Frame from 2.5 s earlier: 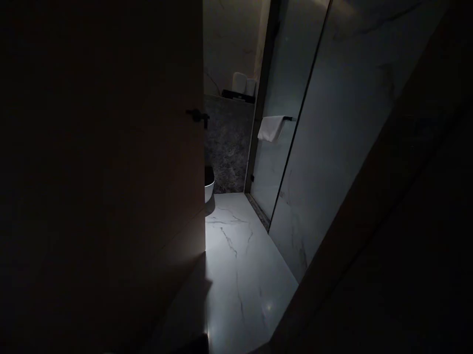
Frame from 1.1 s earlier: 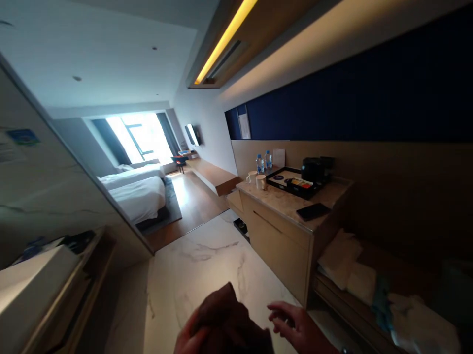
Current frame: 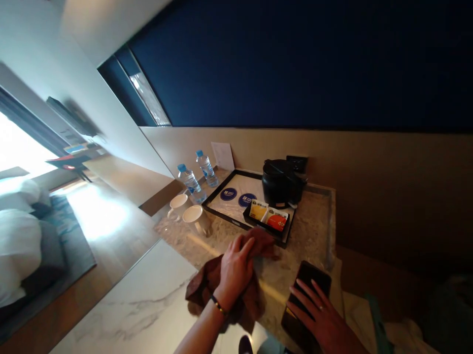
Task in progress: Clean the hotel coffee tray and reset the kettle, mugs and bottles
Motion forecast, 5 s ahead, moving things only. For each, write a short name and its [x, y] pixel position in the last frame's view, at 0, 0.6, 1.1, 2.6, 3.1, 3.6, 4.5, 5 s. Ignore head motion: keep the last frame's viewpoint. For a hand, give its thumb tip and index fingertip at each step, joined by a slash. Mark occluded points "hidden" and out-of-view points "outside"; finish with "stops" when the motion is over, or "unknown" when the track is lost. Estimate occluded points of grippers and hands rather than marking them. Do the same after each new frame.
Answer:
brown cleaning cloth: [225, 285] [247, 273] [217, 261] [204, 241] [253, 239] [231, 239] [224, 246] [225, 245]
black smartphone: [307, 300] [302, 284] [283, 272] hidden hidden hidden hidden [292, 274]
black tea sachet box: [268, 219] [268, 219] [268, 219] [254, 238] [275, 210] [286, 234] [268, 241] [266, 220]
left hand: [249, 255]/[255, 240] [269, 260]/[278, 244] [239, 242]/[247, 225] [207, 216]/[240, 211] [254, 266]/[250, 225] [246, 196]/[263, 199] [241, 218]/[261, 225] [240, 216]/[247, 212]
right hand: [303, 350]/[285, 305] [289, 313]/[300, 278] [284, 292]/[288, 264] unknown

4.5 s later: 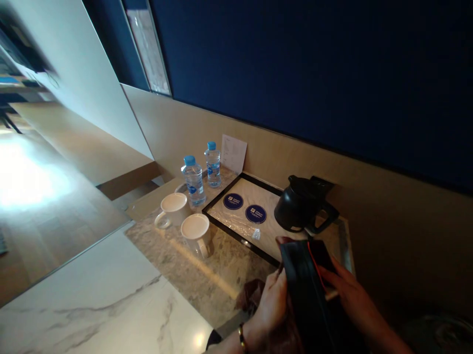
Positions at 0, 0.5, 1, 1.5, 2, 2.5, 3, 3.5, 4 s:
brown cleaning cloth: [255, 295] [264, 298] [247, 246] [245, 245] [263, 304] [232, 267] [232, 267] [232, 267] [244, 281]
black tea sachet box: [310, 290] [303, 257] [352, 261] [335, 254] [300, 241] [278, 240] [278, 239] [284, 238] [284, 238]
clear plastic-wrapped stirrers: [239, 225] [239, 225] [239, 225] [239, 225] [239, 225] [238, 222] [240, 199] [258, 214] [292, 232]
left hand: [290, 260]/[303, 268] [293, 261]/[286, 247] [289, 242]/[284, 243] [283, 251]/[277, 254] [283, 327]/[281, 286] [230, 220]/[234, 218] [238, 203]/[235, 201] [261, 204]/[255, 210] [248, 300]/[259, 271]
right hand: [318, 263]/[308, 248] [314, 242]/[313, 235] [379, 268]/[374, 267] [359, 257]/[355, 260] [313, 246]/[318, 244] [299, 253]/[302, 261] [279, 250]/[289, 228] [258, 212]/[249, 217] [278, 230]/[278, 235]

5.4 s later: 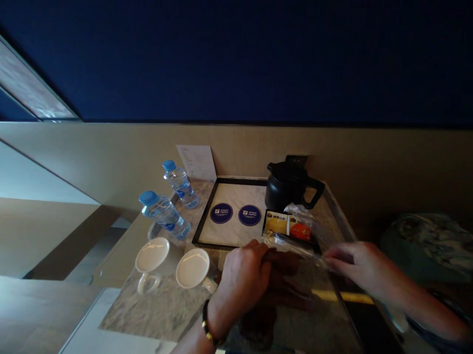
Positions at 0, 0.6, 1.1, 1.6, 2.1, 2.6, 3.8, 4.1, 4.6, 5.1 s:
brown cleaning cloth: [270, 290] [262, 302] [228, 198] [238, 212] [236, 213] [217, 214] [222, 217] [223, 205] [213, 223] [213, 244]
clear plastic-wrapped stirrers: [297, 236] [291, 275] [313, 208] [273, 248] [268, 243] [268, 247] [269, 247] [268, 247] [270, 246] [272, 242]
left hand: [263, 267]/[270, 267] [287, 293]/[291, 292] [232, 185]/[237, 176] [244, 232]/[251, 235] [251, 219]/[258, 212] [240, 226]/[240, 225] [257, 231]/[256, 233] [248, 203]/[246, 202] [225, 208]/[223, 209] [226, 231]/[226, 229]
right hand: [325, 263]/[323, 271] [324, 296]/[324, 307] [324, 240]/[319, 231] [287, 246]/[281, 241] [293, 252]/[282, 249] stops

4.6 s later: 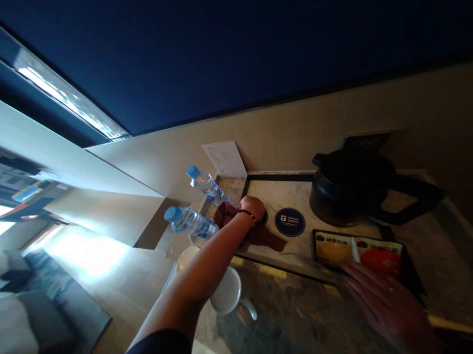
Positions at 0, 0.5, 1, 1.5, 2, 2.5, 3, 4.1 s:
brown cleaning cloth: [248, 226] [249, 250] [261, 232] [244, 183] [248, 169] [251, 171] [249, 172] [249, 196]
clear plastic-wrapped stirrers: [321, 272] [324, 268] [317, 267] [262, 251] [253, 249] [256, 251] [286, 240] [272, 253]
left hand: [259, 211]/[257, 211] [260, 240]/[261, 236] [272, 216]/[268, 216] [236, 155]/[238, 154] [236, 136]/[241, 133] [238, 136]/[245, 134] [248, 148]/[250, 146] [248, 247]/[249, 250]
right hand: [362, 294]/[343, 282] [361, 294]/[343, 282] [361, 296]/[344, 282] [290, 260]/[289, 261] [260, 255]/[256, 248] [277, 252]/[276, 259] [281, 245]/[288, 252] [300, 260]/[291, 266]

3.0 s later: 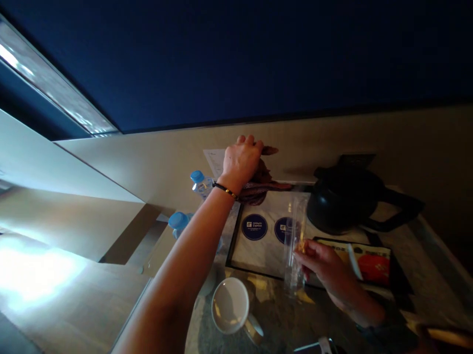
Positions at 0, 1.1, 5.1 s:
brown cleaning cloth: [256, 179] [252, 202] [265, 211]
clear plastic-wrapped stirrers: [296, 246] [275, 261] [273, 262]
left hand: [259, 156]/[260, 154] [251, 255]/[252, 258] [276, 208]/[280, 187]
right hand: [293, 250]/[297, 258] [304, 266]/[295, 273] [343, 207]/[337, 194]

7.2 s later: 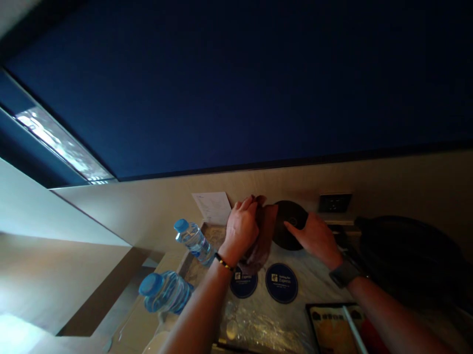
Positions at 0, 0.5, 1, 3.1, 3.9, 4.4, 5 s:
brown cleaning cloth: [257, 236] [264, 244] [265, 235] [314, 251] [249, 247] [309, 230] [240, 243]
black electric kettle: [410, 258] [410, 258] [410, 258] outside [405, 258] stops
round black kettle base: [290, 224] [296, 215] [297, 218] hidden [301, 263] [301, 279] [300, 248]
left hand: [251, 216]/[260, 204] [283, 246]/[288, 227] [276, 240]/[282, 220] [348, 273]/[348, 266] [265, 228]/[269, 231] [338, 232]/[336, 233] [263, 236]/[261, 236]
right hand: [286, 222]/[303, 220] [293, 217]/[315, 212] [296, 213]/[314, 212] outside/[420, 255] [300, 249]/[296, 246] [297, 265]/[299, 256] [299, 242]/[314, 237]

